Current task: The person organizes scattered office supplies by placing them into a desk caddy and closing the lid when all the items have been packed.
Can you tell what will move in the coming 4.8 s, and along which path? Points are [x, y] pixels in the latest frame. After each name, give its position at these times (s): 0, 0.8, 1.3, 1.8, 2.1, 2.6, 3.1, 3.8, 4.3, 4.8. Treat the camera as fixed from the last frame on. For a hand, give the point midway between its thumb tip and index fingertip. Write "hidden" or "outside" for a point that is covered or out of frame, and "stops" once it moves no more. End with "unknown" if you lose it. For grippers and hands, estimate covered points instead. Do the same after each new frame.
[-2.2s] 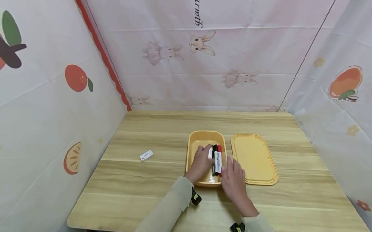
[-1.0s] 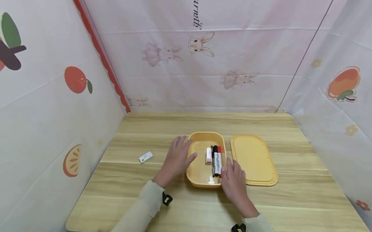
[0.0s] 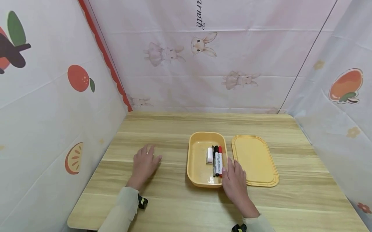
small flat white box: [148, 156] [149, 156] [150, 156] [158, 151] [172, 148] [197, 147] [202, 150] hidden hidden [200, 154]
left hand: [156, 151] [147, 156] [148, 158] [157, 153] [171, 151] [196, 151] [199, 154] [200, 157] [202, 156] [223, 153]

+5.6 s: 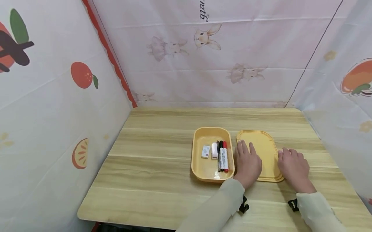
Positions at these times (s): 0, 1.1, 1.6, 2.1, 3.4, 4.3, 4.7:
yellow plastic lid: [260, 155] [260, 155] [261, 154] [267, 145] [212, 147] [211, 146] [208, 147]
left hand: [251, 149] [235, 147] [236, 147] [241, 138] [189, 140] [204, 132] [222, 128]
right hand: [278, 152] [278, 158] [279, 156] [288, 149] [231, 150] [229, 150] [226, 148]

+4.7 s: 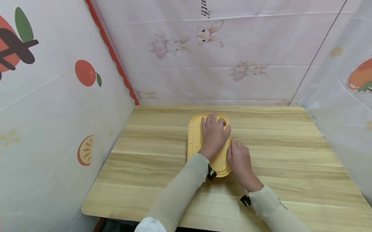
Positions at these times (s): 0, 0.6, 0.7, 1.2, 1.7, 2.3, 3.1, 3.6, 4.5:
yellow plastic lid: [209, 145] [208, 146] [208, 146] [206, 145] [198, 145] [200, 142] [205, 151] [210, 144] [212, 143]
left hand: [224, 126] [224, 128] [224, 128] [220, 123] [201, 119] [181, 115] [184, 119] [186, 121] [188, 128]
right hand: [228, 146] [225, 145] [225, 145] [222, 144] [212, 140] [220, 138] [222, 145] [228, 140] [226, 141]

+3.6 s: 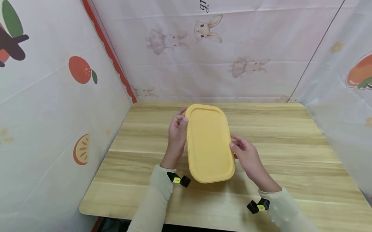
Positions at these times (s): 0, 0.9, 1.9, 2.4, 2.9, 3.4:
left hand: [185, 120] [187, 126] [189, 128] [189, 128] [202, 149] unknown
right hand: [227, 139] [225, 140] [225, 143] [225, 143] [216, 152] unknown

